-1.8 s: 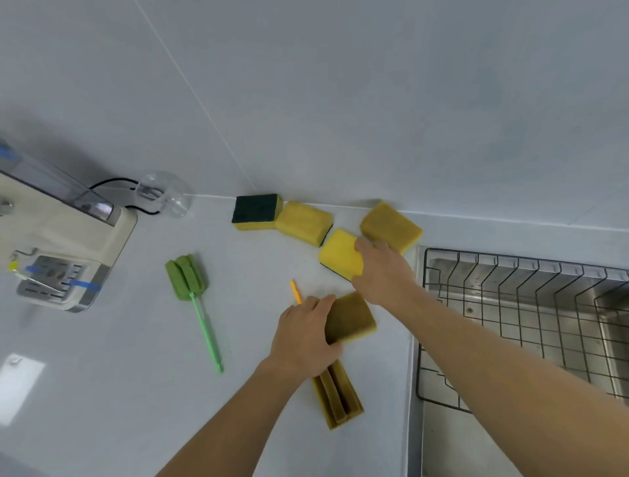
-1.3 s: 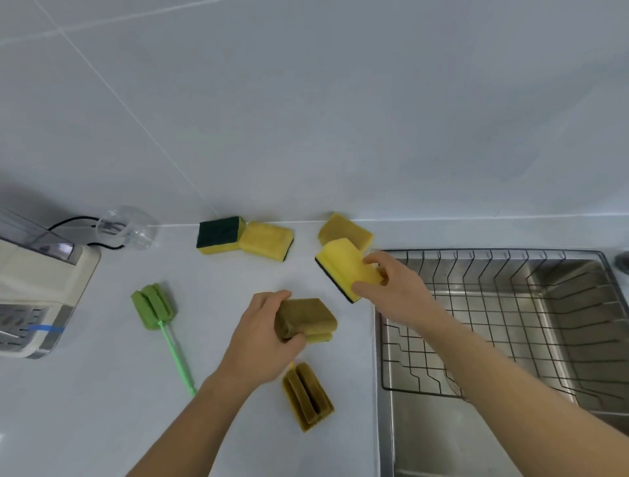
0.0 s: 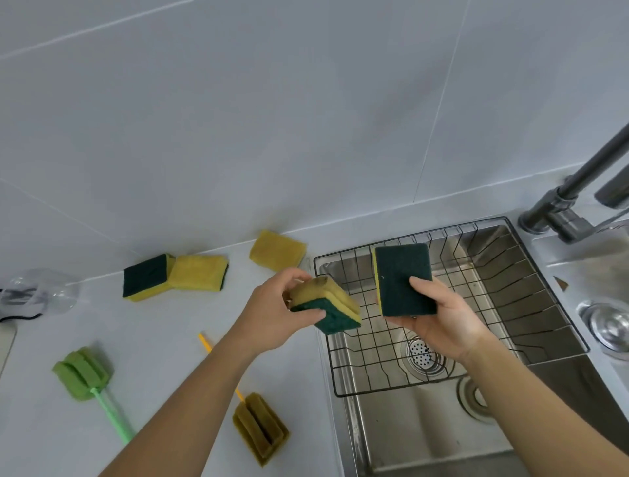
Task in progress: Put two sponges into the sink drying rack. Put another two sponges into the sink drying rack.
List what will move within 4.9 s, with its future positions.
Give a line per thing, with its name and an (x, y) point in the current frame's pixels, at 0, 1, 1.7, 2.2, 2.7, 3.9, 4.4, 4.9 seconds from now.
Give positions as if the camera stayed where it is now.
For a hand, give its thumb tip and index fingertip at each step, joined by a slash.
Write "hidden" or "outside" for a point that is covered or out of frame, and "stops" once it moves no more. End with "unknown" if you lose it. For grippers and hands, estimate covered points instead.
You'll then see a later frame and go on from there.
worn yellow-green sponge: (326, 304) (373, 304) (369, 299) (367, 298) (355, 302) stops
bright yellow sponge with green pad: (403, 280) (414, 296) (391, 285) (389, 284) (387, 283) (380, 285) stops
yellow sponge: (199, 272) (199, 272) (199, 272) (199, 272) (199, 272) (207, 273) (238, 274) (333, 273)
dark yellow sponge: (277, 252) (277, 252) (277, 252) (277, 252) (277, 252) (269, 252) (288, 253) (384, 266)
left hand: (325, 312)/(317, 280) (373, 289)/(362, 287) (369, 312)/(367, 266) (367, 311)/(363, 267) (340, 301)/(336, 273) (194, 284)/(205, 248) (247, 278)/(225, 257) (353, 275)/(320, 263)
right hand: (407, 283)/(392, 271) (417, 293)/(423, 280) (397, 287)/(404, 271) (395, 287)/(400, 274) (390, 274)/(396, 259) (274, 271)/(277, 234) (284, 269)/(299, 233) (374, 285)/(399, 248)

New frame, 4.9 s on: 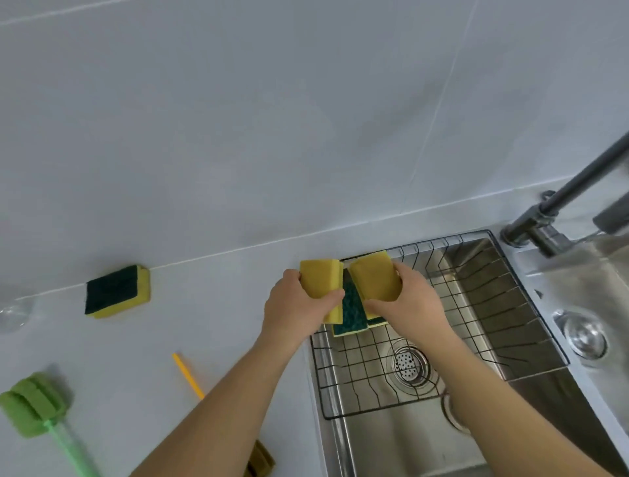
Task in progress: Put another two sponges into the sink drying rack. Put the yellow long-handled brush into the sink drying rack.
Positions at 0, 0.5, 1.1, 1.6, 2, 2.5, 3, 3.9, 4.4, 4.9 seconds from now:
yellow sponge: (322, 287) (351, 295) (350, 302) (349, 304) stops
dark yellow sponge: (374, 280) (383, 286) (380, 292) stops
yellow long-handled brush: (201, 395) (201, 395) (201, 395) (201, 395) (201, 395) (201, 395) (201, 395) (217, 430) (213, 444) (244, 459)
left hand: (344, 291)/(308, 277) (369, 291)/(339, 260) (356, 328)/(341, 268) (357, 330)/(339, 272) (345, 331)/(326, 276) (225, 382)/(220, 341) (114, 434)/(121, 391) (190, 395)/(211, 386) (175, 417)/(198, 409) (176, 438)/(179, 423)
right hand: (366, 301)/(389, 262) (374, 303)/(400, 267) (390, 294)/(396, 266) (390, 295)/(397, 268) (394, 303)/(397, 279) (365, 331)/(368, 307) (251, 370)/(258, 335) (208, 464)/(232, 458) outside/(237, 431) (283, 457)/(307, 425)

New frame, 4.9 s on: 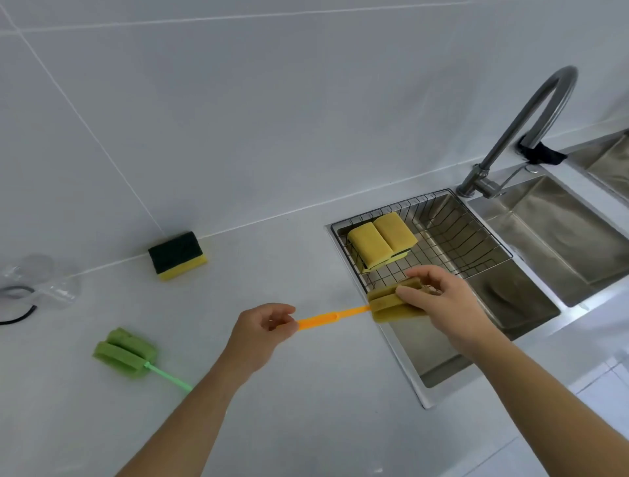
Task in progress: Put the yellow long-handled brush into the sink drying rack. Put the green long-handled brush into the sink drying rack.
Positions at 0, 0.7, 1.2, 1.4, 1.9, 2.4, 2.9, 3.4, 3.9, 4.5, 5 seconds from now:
yellow long-handled brush: (362, 310) (422, 279) (441, 256) (441, 256) (426, 255) (414, 254) stops
left hand: (294, 326)/(295, 313) (361, 303)/(357, 292) (404, 276)/(402, 274) (411, 273)/(407, 272) (405, 271)/(407, 264) (398, 272)/(402, 266) (394, 268)/(397, 268) (400, 265)/(401, 268) (396, 269)/(398, 267) (259, 362)/(258, 357) (131, 419)/(128, 413)
right hand: (397, 287)/(402, 273) (482, 260)/(471, 249) (487, 238)/(480, 237) (480, 232)/(477, 234) (457, 231)/(454, 225) (447, 232)/(443, 225) (446, 233)/(441, 225) (453, 227)/(450, 215) (461, 233)/(451, 229) (368, 276)/(358, 265) (250, 361)/(243, 343)

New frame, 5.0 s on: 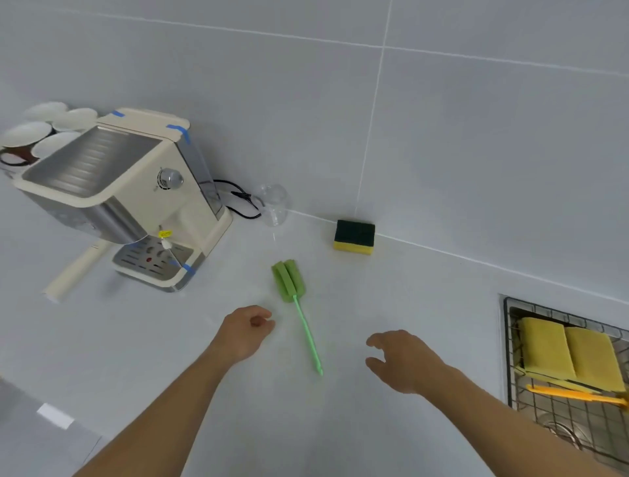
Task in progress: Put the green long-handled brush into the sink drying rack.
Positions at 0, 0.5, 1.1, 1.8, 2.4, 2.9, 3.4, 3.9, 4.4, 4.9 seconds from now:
green long-handled brush: (300, 312) (300, 312) (314, 305) (398, 329) (532, 394) outside outside (617, 431) (599, 423) (607, 423)
left hand: (272, 323)/(272, 318) (284, 273)/(265, 275) (305, 272)/(296, 271) (360, 299)/(357, 272) (480, 359)/(471, 348) (594, 439)/(576, 393) (606, 445)/(611, 403) (586, 432)/(573, 403) (567, 419)/(567, 385) (573, 417)/(567, 384)
right hand: (366, 354)/(365, 336) (314, 344)/(320, 340) (331, 346)/(338, 350) (446, 366)/(441, 362) outside outside outside outside outside outside

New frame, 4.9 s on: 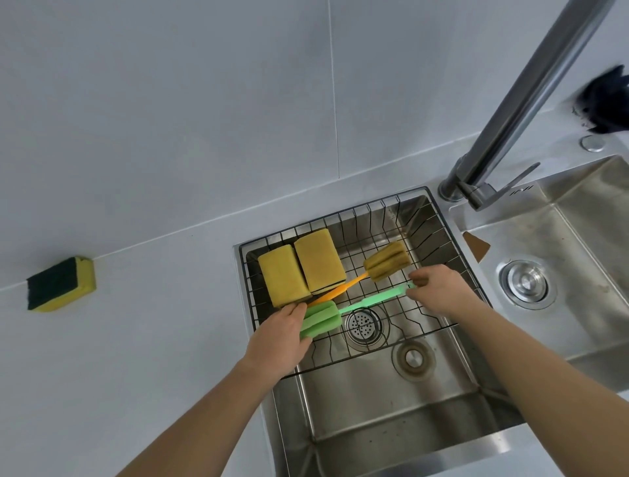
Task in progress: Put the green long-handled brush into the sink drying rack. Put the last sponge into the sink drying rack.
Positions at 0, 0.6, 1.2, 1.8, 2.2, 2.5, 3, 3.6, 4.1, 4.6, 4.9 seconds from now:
yellow sponge with dark green top: (60, 283) (60, 283) (60, 283) (60, 283) (60, 283) (61, 283) (50, 288) outside (118, 343) (280, 330) (342, 319)
left hand: (315, 331)/(310, 298) (240, 371)/(238, 347) (70, 442)/(73, 420) outside/(6, 379) (7, 317)/outside (22, 292)/(23, 303) (8, 300)/(15, 302) outside (62, 363)/(61, 362) (237, 356)/(242, 350) (309, 344)/(311, 335)
right hand: (408, 289)/(410, 276) (372, 329)/(369, 310) (207, 350)/(211, 317) (90, 343)/(105, 311) (58, 308)/(87, 282) (59, 285)/(86, 272) (51, 289)/(52, 288) outside (124, 369)/(120, 345) (309, 349)/(302, 322) (373, 328)/(370, 314)

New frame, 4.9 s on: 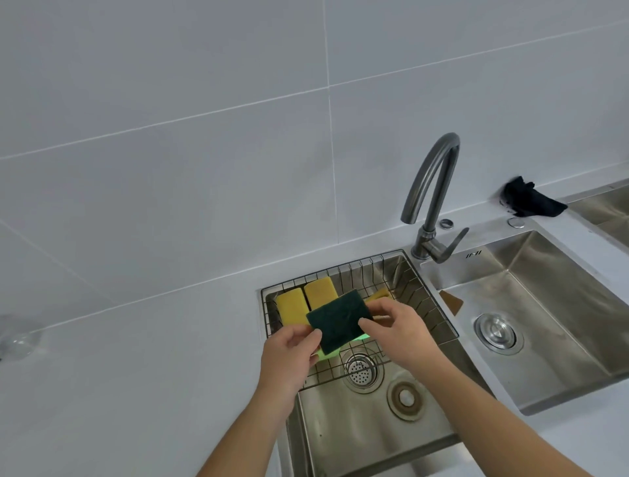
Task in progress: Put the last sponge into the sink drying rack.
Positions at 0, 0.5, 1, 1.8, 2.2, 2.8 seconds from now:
yellow sponge with dark green top: (340, 322) (365, 300) (363, 286) (362, 283) (361, 285) (363, 292)
left hand: (317, 333)/(318, 327) (346, 304)/(345, 299) (346, 285)/(345, 279) (358, 299)/(359, 266) (356, 298)/(357, 271) (353, 302)/(361, 282)
right hand: (360, 320)/(358, 313) (382, 300)/(388, 292) (378, 286)/(379, 271) (369, 280)/(372, 271) (368, 281)/(370, 274) (373, 286)/(375, 280)

